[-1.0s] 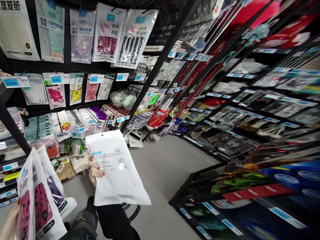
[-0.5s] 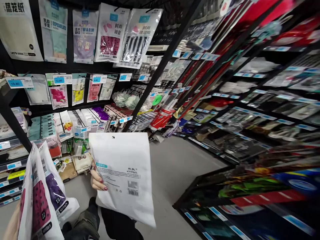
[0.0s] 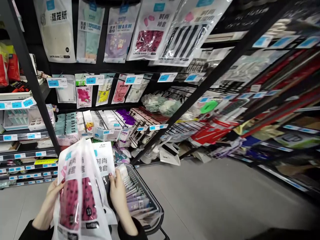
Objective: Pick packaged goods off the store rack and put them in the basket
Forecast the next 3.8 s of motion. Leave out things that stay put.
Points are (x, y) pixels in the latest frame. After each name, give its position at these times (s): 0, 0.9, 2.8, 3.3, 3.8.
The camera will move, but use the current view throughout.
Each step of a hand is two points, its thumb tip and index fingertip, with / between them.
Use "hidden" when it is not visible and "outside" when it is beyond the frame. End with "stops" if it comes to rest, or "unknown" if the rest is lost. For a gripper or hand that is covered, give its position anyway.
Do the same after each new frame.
pink dotted sleeve-cover pack: hidden (81, 202) hidden (110, 195) (106, 191)
black sleeve-cover pack: (106, 180) hidden hidden (100, 198) hidden
right hand: (112, 173)/(110, 171) (103, 189)/(104, 187) unknown

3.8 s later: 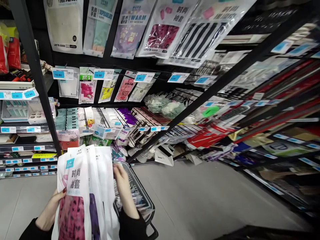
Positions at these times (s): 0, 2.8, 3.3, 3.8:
pink dotted sleeve-cover pack: (107, 190) (107, 196) (119, 199) (106, 188)
purple sleeve-cover pack: (94, 200) (70, 193) (80, 195) (74, 191)
black sleeve-cover pack: hidden (87, 194) (100, 196) (91, 192)
left hand: (69, 191)/(67, 181) (71, 193)/(70, 185) (76, 193)/(74, 190) (73, 185)/(69, 181)

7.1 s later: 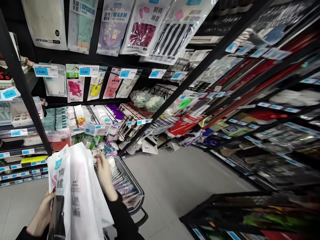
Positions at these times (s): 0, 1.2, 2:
black sleeve-cover pack: (58, 197) (77, 195) (81, 194)
left hand: (59, 192)/(57, 184) (64, 186)/(66, 183) (66, 194)/(64, 186)
right hand: (102, 156)/(100, 158) (88, 190)/(84, 189) (98, 188)/(92, 183)

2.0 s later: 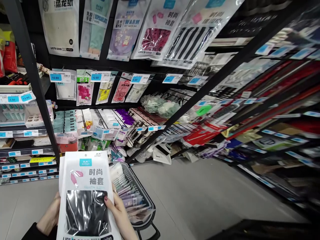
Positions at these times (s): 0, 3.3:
left hand: (72, 197)/(71, 188) (120, 189)/(117, 183)

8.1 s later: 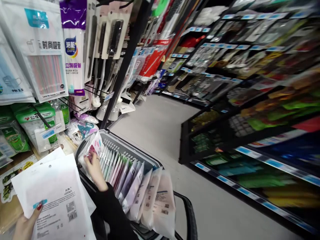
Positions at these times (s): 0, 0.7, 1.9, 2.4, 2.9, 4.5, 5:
pink dotted sleeve-cover pack: (94, 149) hidden (92, 161) (92, 161) hidden hidden hidden
pink dotted sleeve-cover pack: (53, 200) (102, 186) (119, 155) (109, 156) (97, 156) stops
purple sleeve-cover pack: hidden (48, 201) hidden hidden (69, 203) hidden (113, 168)
black sleeve-cover pack: hidden (74, 164) hidden hidden hidden (59, 202) (57, 202)
left hand: (41, 200)/(40, 204) (36, 201)/(40, 197) unknown
right hand: (85, 157)/(89, 153) (122, 181)/(117, 169) (121, 158)/(118, 153) unknown

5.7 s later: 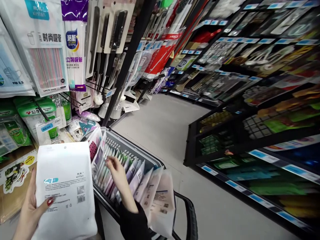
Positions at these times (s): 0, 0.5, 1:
black sleeve-cover pack: (65, 192) (89, 176) (89, 172)
left hand: (51, 190)/(35, 169) (86, 204)/(92, 191) (91, 201)/(99, 188)

